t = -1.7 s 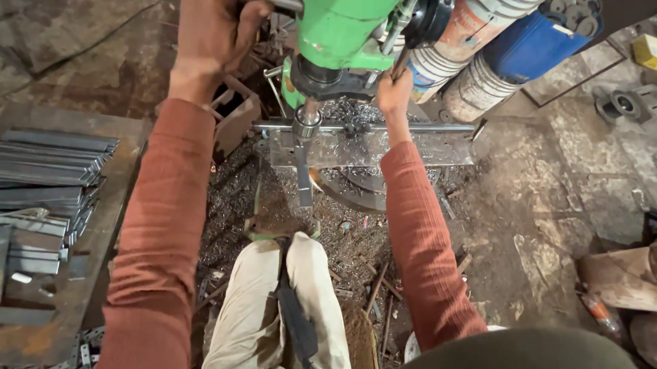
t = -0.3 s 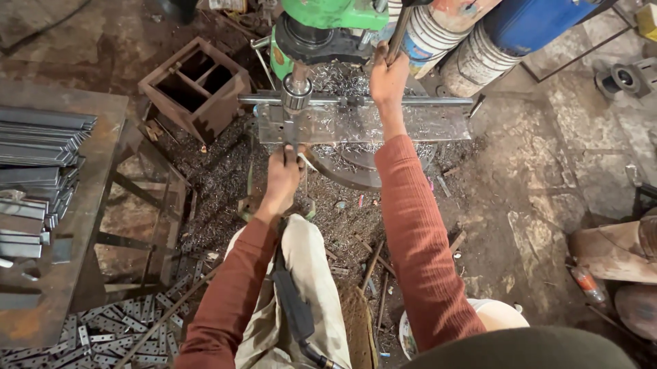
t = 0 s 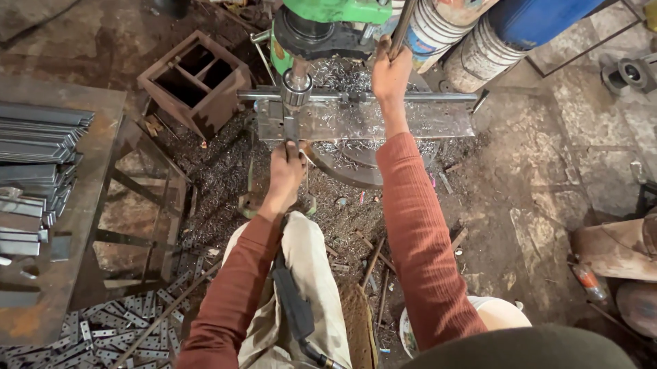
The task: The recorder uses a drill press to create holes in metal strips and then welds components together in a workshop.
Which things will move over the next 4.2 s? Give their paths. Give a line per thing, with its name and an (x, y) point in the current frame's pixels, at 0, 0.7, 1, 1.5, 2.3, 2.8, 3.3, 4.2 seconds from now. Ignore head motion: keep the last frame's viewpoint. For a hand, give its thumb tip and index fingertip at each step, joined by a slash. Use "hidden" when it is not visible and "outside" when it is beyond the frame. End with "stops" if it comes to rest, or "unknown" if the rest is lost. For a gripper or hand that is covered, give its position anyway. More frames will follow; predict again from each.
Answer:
right hand: (386, 34)/(379, 53) (383, 29)/(381, 54) (383, 29)/(378, 53) (382, 29)/(389, 28) (380, 21)/(390, 11) (383, 26)/(390, 23) (381, 40)/(389, 36) (381, 37)/(389, 43)

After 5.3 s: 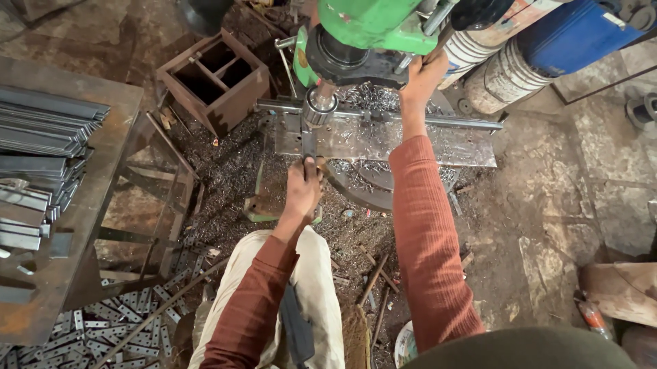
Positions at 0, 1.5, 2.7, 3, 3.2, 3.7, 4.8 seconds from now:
right hand: (419, 48)/(425, 60) (423, 43)/(432, 42) (422, 41)/(440, 29) (420, 42)/(430, 33) (415, 49)/(421, 49) (415, 53)/(419, 55) (413, 55)/(419, 60)

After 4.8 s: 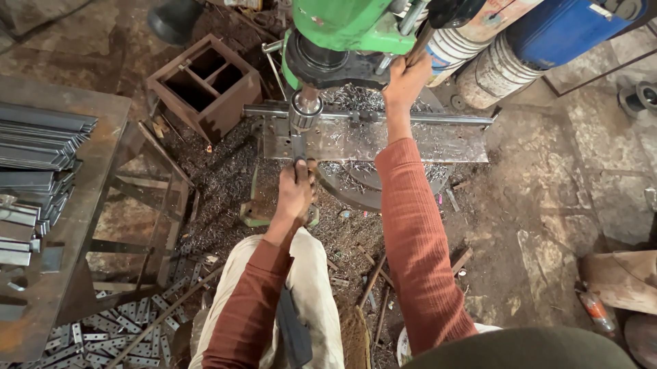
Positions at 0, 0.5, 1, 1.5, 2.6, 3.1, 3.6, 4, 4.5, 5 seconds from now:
dark straight drill press handle: (420, 44) (417, 41) (416, 26) (417, 25) (411, 34) (408, 36) (416, 26) (422, 24) (429, 29) (431, 32)
chrome lever with black knob: (174, 19) (174, 19) (174, 19) (174, 19) (174, 19) (174, 19) (174, 19) (174, 19) outside outside
left hand: (304, 161)/(318, 166) (302, 161)/(315, 167) (302, 163)/(316, 170) (301, 162)/(312, 168) (301, 158)/(314, 163) (301, 159)/(315, 165) (301, 163)/(311, 169) (195, 89)/(247, 97) outside outside
right hand: (403, 55)/(409, 60) (403, 50)/(409, 56) (397, 29)/(413, 19) (399, 33)/(416, 17) (402, 42)/(407, 53) (403, 43)/(409, 41) (397, 29)/(412, 17) (392, 26)/(413, 14) (398, 35)/(417, 27) (404, 34)/(415, 29)

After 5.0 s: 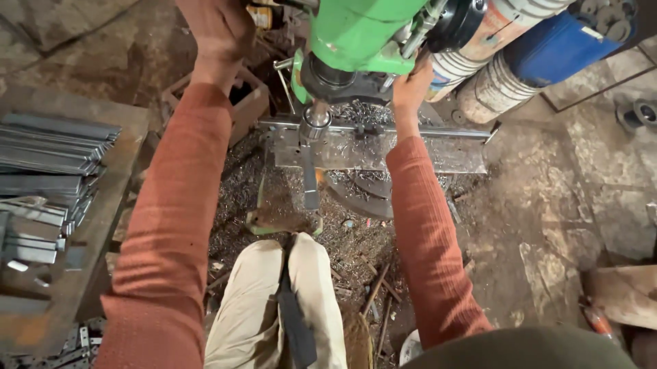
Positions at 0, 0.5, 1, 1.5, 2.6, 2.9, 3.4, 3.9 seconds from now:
black welding torch: (295, 320) (295, 320) (295, 320) (295, 320) (320, 320) (322, 315) stops
dark straight drill press handle: (420, 62) (408, 80) stops
chrome lever with black knob: (228, 8) (277, 45) (305, 67) (325, 82) hidden hidden hidden hidden
left hand: outside/(225, 2) (286, 198)/(291, 199) (220, 313)/(207, 296) outside (284, 140)/(274, 137) (288, 141)/(278, 121) (288, 150)/(285, 129) (291, 149)/(288, 128)
right hand: (401, 61)/(412, 56) (401, 123)/(433, 106) (369, 347)/(384, 333) (378, 363)/(387, 336) (332, 339)/(337, 305) (331, 339)/(336, 301) (328, 340)/(333, 302) (326, 347)/(333, 307)

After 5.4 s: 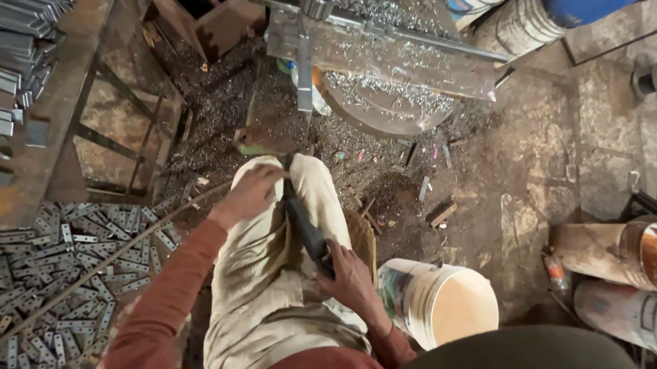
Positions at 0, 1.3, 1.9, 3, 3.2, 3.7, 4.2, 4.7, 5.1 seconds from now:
black welding torch: (306, 228) (177, 125) outside (142, 205) (118, 260) (108, 258) (195, 115) (221, 107) (214, 112)
small metal piece: hidden hidden hidden hidden (43, 154) (10, 142) (281, 7) (287, 15) (283, 20)
left hand: (270, 185)/(288, 174) (209, 155)/(202, 142) (11, 143)/(25, 134) (144, 227)/(150, 212) (118, 274)/(148, 249) (113, 269)/(140, 252) (192, 149)/(169, 127) (220, 128)/(209, 109) (212, 133)/(203, 115)
right hand: (317, 273)/(329, 236) (313, 284)/(319, 258) (304, 254)/(304, 226) (181, 128)/(185, 126) (36, 155)/(39, 142) (4, 149)/(0, 136) (303, 0)/outside (306, 36)/(290, 10) (303, 35)/(288, 17)

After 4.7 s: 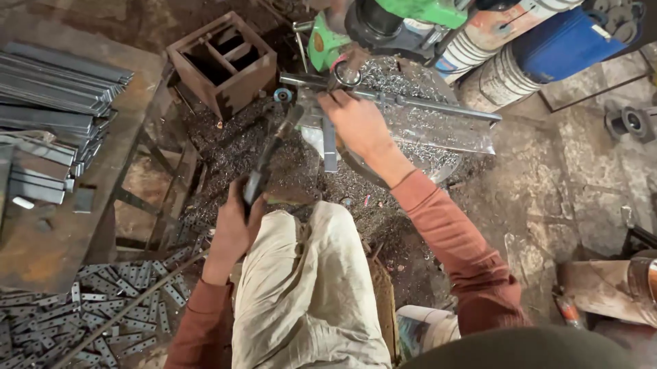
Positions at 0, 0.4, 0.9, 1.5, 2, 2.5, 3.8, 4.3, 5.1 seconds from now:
black welding torch: (259, 174) (252, 179) (250, 180) (254, 180) (263, 175) (251, 168) (248, 163) (246, 162) (255, 164)
left hand: (263, 195)/(250, 177) (256, 200)/(245, 182) (255, 201)/(250, 187) (261, 199)/(250, 186) (261, 192)/(251, 180) (252, 188)/(247, 184) (250, 182)/(242, 178) (250, 181)/(244, 180) (254, 186)/(249, 186)

